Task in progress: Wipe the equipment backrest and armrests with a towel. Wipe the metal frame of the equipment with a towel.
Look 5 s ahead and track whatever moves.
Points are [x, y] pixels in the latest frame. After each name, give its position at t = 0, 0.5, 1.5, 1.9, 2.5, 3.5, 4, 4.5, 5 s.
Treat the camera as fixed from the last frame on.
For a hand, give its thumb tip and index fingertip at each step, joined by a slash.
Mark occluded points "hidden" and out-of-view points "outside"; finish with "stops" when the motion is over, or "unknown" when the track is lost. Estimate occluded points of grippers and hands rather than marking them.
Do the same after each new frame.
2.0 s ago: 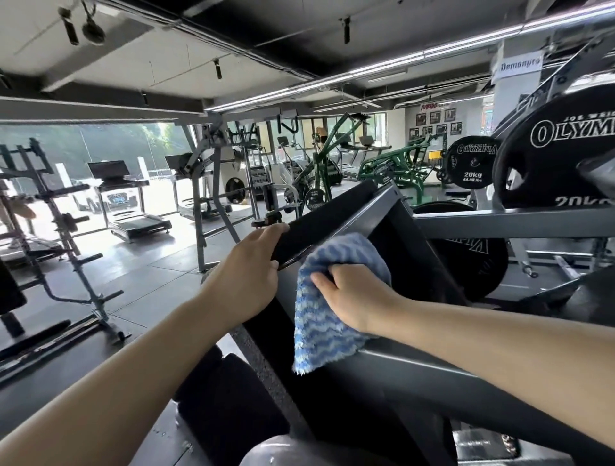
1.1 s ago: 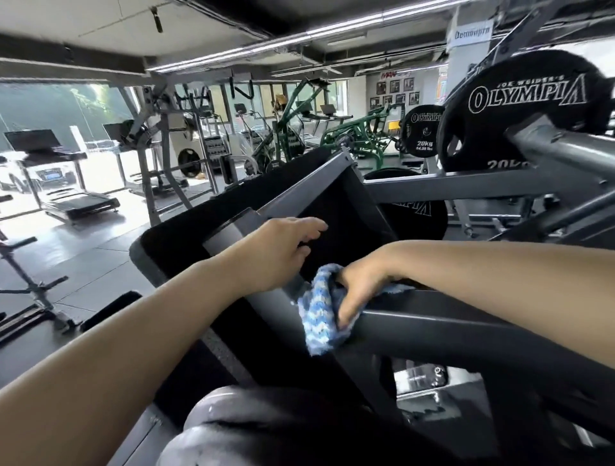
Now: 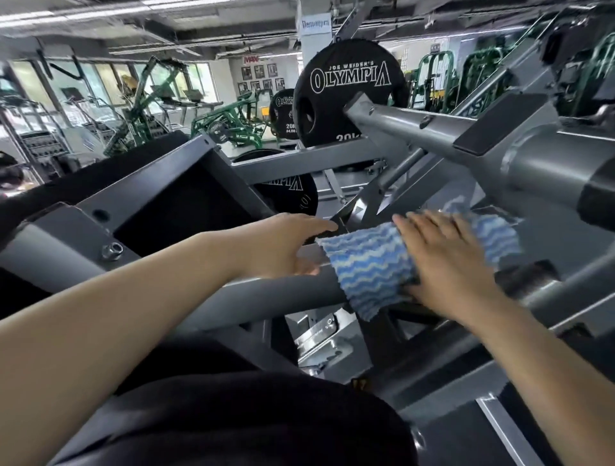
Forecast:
blue and white wavy-striped towel: [399, 261] [331, 277] [342, 271] [478, 249] [437, 255] [454, 247] [500, 87] [516, 168] [506, 151]
left hand: [325, 266]/[342, 218] [299, 283]/[321, 226] [322, 289]/[321, 229] [472, 255]/[471, 203] [405, 270]/[434, 221] [448, 199]/[443, 169] [481, 105]/[440, 102] [485, 104]/[484, 116] [536, 155]/[483, 152]
right hand: [394, 290]/[394, 210] [337, 319]/[318, 310] [343, 299]/[319, 289] [513, 225]/[462, 241] [463, 257]/[439, 256] [494, 206]/[484, 212] outside [495, 100]/[504, 98] [543, 160]/[538, 154]

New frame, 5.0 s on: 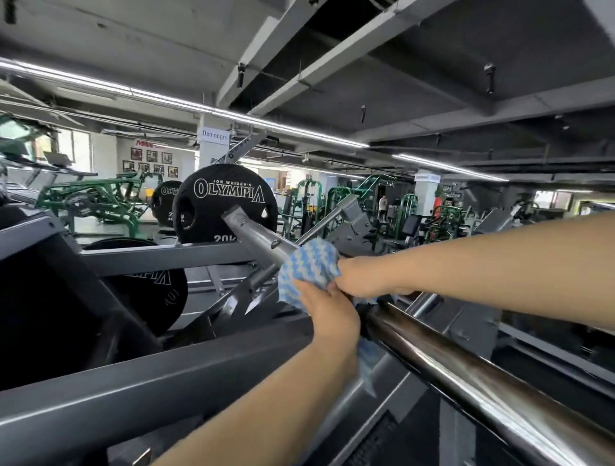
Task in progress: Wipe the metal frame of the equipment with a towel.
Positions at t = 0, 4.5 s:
blue and white wavy-striped towel: [315, 277] outside
left hand: [329, 282]/[303, 275] [601, 420]/[581, 405]
right hand: [333, 286]/[335, 280] outside

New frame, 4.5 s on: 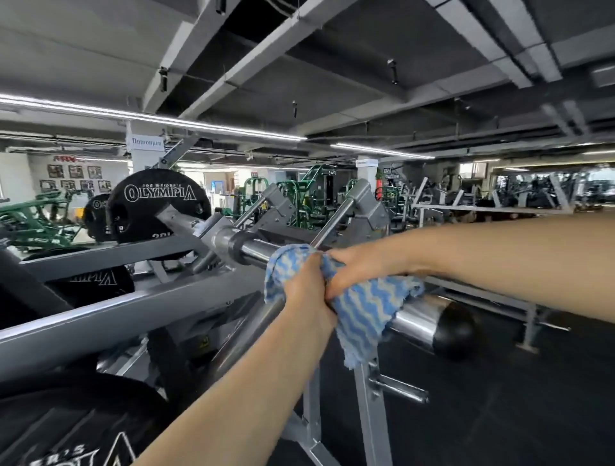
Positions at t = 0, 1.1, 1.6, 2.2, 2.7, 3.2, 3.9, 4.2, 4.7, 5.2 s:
blue and white wavy-striped towel: [354, 300] [423, 352] [421, 368] [450, 342] [404, 295] [348, 350] [245, 275] [244, 259] [247, 251] [230, 241]
left hand: [322, 259]/[330, 261] [388, 286]/[425, 296] [387, 277]/[374, 287] [442, 275]/[423, 294] [435, 335]/[407, 308] [384, 280]/[356, 274] [281, 239]/[251, 239] [278, 246]/[254, 256] [259, 228]/[248, 206] [216, 214]/[195, 198]
right hand: [326, 293]/[321, 282] [401, 328]/[385, 301] [440, 293]/[398, 303] [446, 285]/[428, 288] [404, 276]/[368, 282] [321, 307]/[304, 259] [258, 246]/[242, 238] [270, 258]/[265, 249] [246, 232]/[233, 233] [217, 204]/[216, 214]

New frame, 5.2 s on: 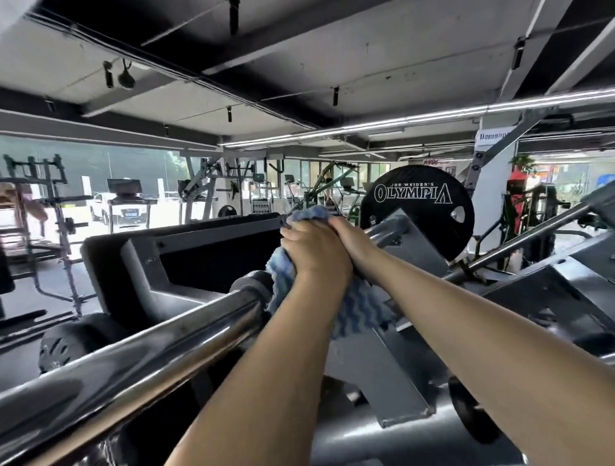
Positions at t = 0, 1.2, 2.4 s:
blue and white wavy-striped towel: [332, 283] [348, 354] [394, 420]
left hand: [322, 236]/[296, 210] [372, 337]/[333, 319] [414, 434]/[393, 384]
right hand: [322, 221]/[309, 236] [342, 348]/[359, 299] outside/[424, 435]

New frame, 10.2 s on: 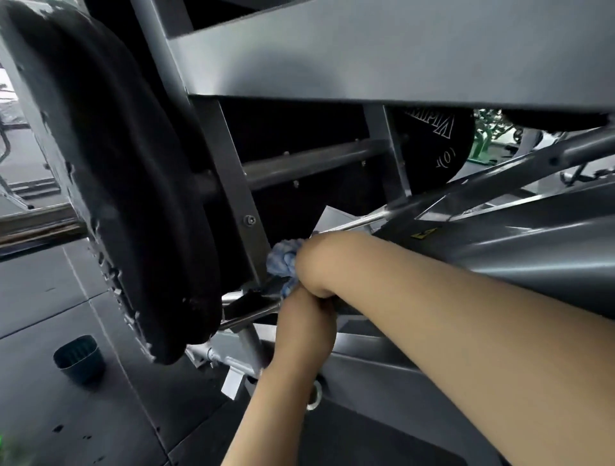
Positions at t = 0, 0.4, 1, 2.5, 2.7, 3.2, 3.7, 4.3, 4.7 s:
blue and white wavy-striped towel: hidden [378, 269] [562, 260] hidden hidden hidden hidden hidden hidden

